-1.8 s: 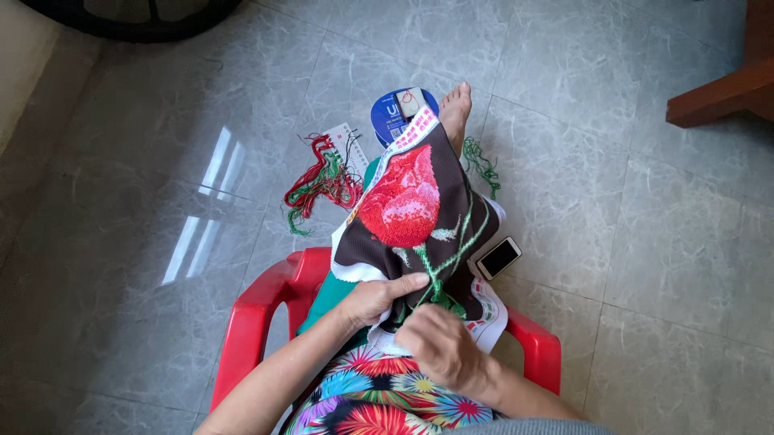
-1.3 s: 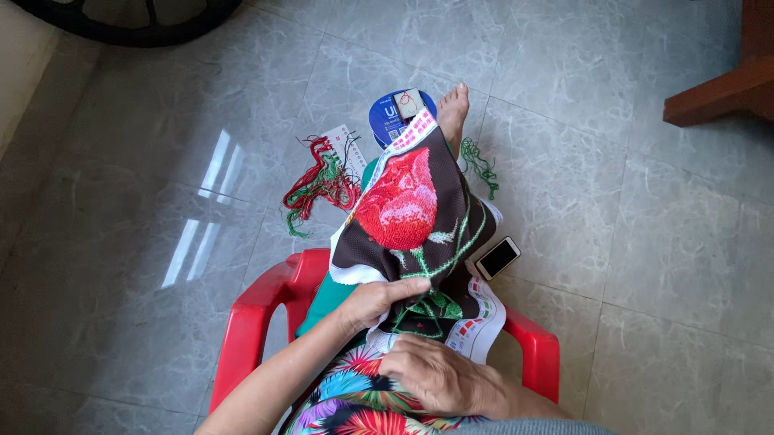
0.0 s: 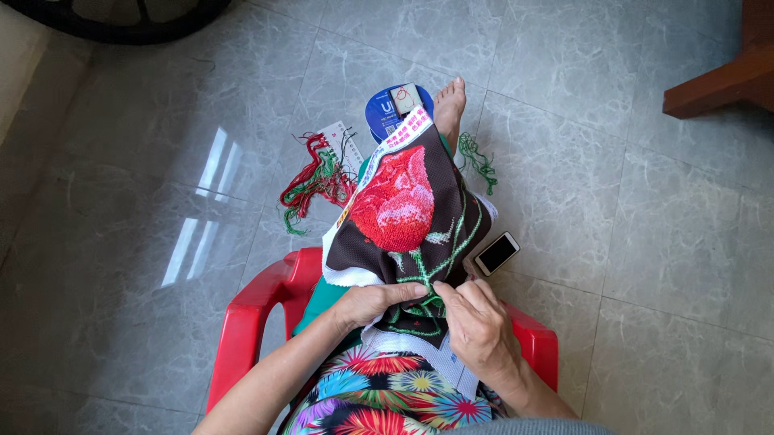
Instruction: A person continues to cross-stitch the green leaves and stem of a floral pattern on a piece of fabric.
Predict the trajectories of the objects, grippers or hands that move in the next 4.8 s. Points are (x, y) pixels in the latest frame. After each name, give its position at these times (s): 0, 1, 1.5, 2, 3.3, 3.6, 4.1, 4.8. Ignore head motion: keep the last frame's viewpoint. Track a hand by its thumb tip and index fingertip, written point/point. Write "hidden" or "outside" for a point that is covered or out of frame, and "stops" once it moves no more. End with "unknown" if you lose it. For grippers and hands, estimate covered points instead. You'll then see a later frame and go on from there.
right hand: (450, 292)/(437, 280) (455, 291)/(439, 282) (451, 292)/(439, 282) (450, 289)/(439, 281) (432, 288)/(437, 286) (435, 282)/(431, 277) (441, 309)/(440, 304) (428, 280)/(431, 285)

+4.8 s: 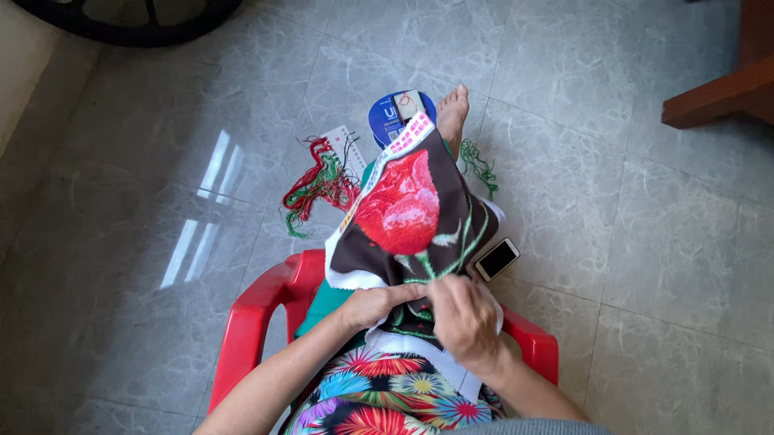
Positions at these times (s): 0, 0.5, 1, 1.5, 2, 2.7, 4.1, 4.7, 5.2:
needle with green thread: (429, 286) (396, 329) (421, 324) (415, 334) (430, 298) (433, 289) (432, 290) (421, 277) (402, 313)
left hand: (418, 291)/(436, 290) (420, 273)/(430, 271) (422, 283)/(429, 280) (421, 280)/(425, 281) (426, 294)/(433, 299) (427, 294)/(426, 295) (425, 294)/(430, 296) (413, 279)/(420, 275) (419, 272)/(424, 272)
right hand: (431, 282)/(433, 287) (380, 380)/(372, 387) (427, 346)/(413, 348) (400, 385)/(392, 388) (440, 309)/(433, 296) (449, 296)/(439, 284) (440, 288)/(430, 289) (435, 285)/(427, 270) (408, 343)/(404, 344)

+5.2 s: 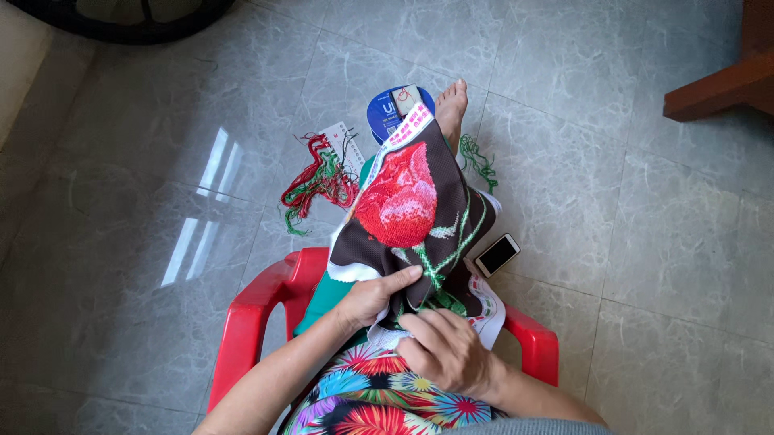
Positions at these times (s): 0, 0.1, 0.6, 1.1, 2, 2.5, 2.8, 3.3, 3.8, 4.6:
needle with green thread: (403, 312) (415, 304) (396, 327) (440, 290) (434, 287) (433, 287) (432, 286) (431, 287) (431, 287) (421, 284)
left hand: (419, 270)/(424, 269) (425, 276)/(428, 276) (433, 291)/(437, 292) (428, 289)/(437, 292) (428, 290)/(434, 295) (426, 291)/(435, 295) (424, 281)/(426, 283) (423, 283)/(426, 285) (424, 282)/(420, 289) (424, 290)/(436, 292)
right hand: (408, 342)/(405, 342) (406, 333)/(399, 339) (378, 374)/(373, 378) (449, 300)/(448, 287) (452, 294)/(440, 283) (449, 294)/(438, 284) (445, 291)/(440, 282) (443, 294)/(439, 284) (441, 293)/(438, 287) (422, 282)/(424, 281)

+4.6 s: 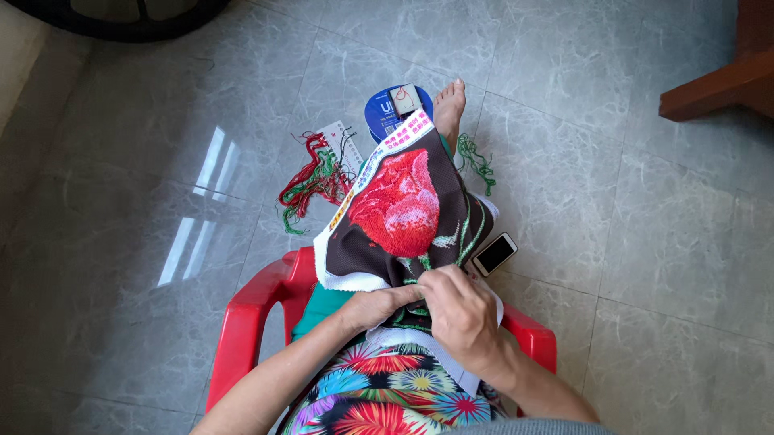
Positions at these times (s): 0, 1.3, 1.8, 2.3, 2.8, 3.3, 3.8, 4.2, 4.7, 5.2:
needle with green thread: (420, 283) (435, 293) (431, 285) (430, 285) (431, 285) (431, 284) (430, 286) (421, 279) (414, 305) (395, 320)
left hand: (423, 289)/(434, 292) (422, 288)/(419, 296) (422, 287)/(424, 289) (423, 286)/(413, 297) (423, 288)/(416, 296) (420, 285)/(430, 289) (426, 291)/(433, 291) (415, 286)/(432, 280) (417, 275)/(423, 267) (428, 291)/(433, 288)
right hand: (421, 281)/(423, 281) (444, 304)/(442, 290) (442, 292)/(438, 280) (444, 291)/(437, 279) (448, 289)/(436, 280) (445, 284)/(436, 276) (434, 283)/(428, 283) (431, 284)/(426, 275) (413, 337)/(401, 340) (379, 357)/(371, 364)

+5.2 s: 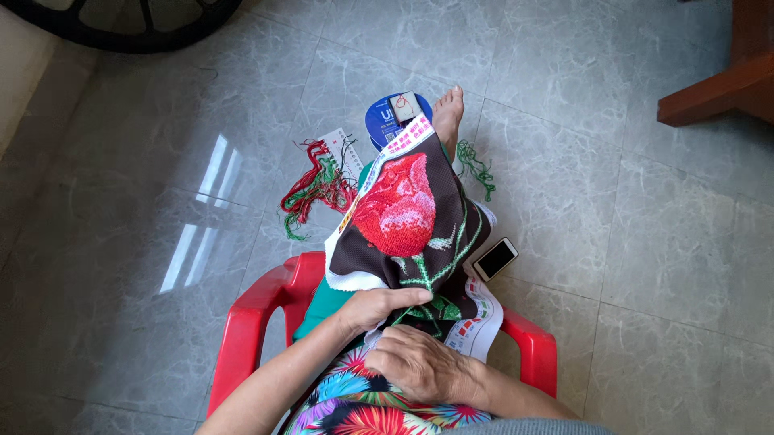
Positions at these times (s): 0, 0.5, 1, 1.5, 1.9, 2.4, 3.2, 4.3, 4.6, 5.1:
needle with green thread: (395, 323) (439, 292) stops
left hand: (429, 294)/(434, 291) (426, 294)/(434, 291) (425, 293)/(426, 297) (424, 293)/(427, 297) (425, 294)/(428, 293) (421, 283)/(422, 284) (419, 282)/(418, 288) (422, 288)/(424, 297) (422, 290)/(430, 295) (425, 291)/(434, 293)
right hand: (380, 360)/(373, 367) (447, 303)/(446, 287) (447, 296)/(440, 285) (448, 295)/(440, 284) (450, 296)/(436, 285) (439, 293)/(436, 283) (439, 296)/(435, 284) (442, 296)/(436, 286) stops

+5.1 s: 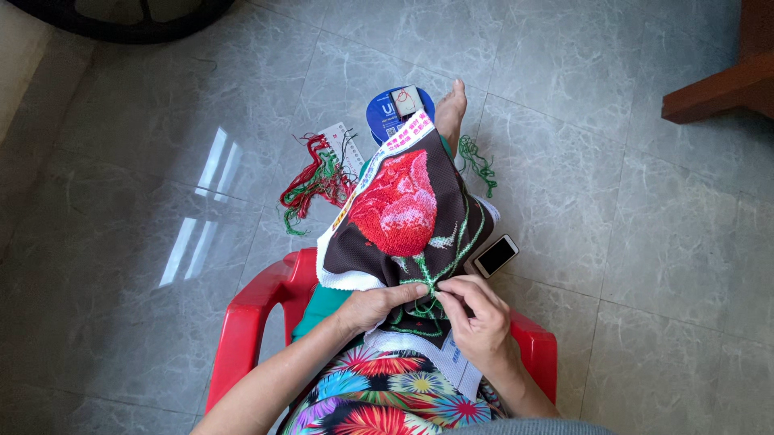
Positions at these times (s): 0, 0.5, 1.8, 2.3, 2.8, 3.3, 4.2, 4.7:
left hand: (426, 289)/(435, 290) (425, 289)/(422, 295) (423, 280)/(428, 277) stops

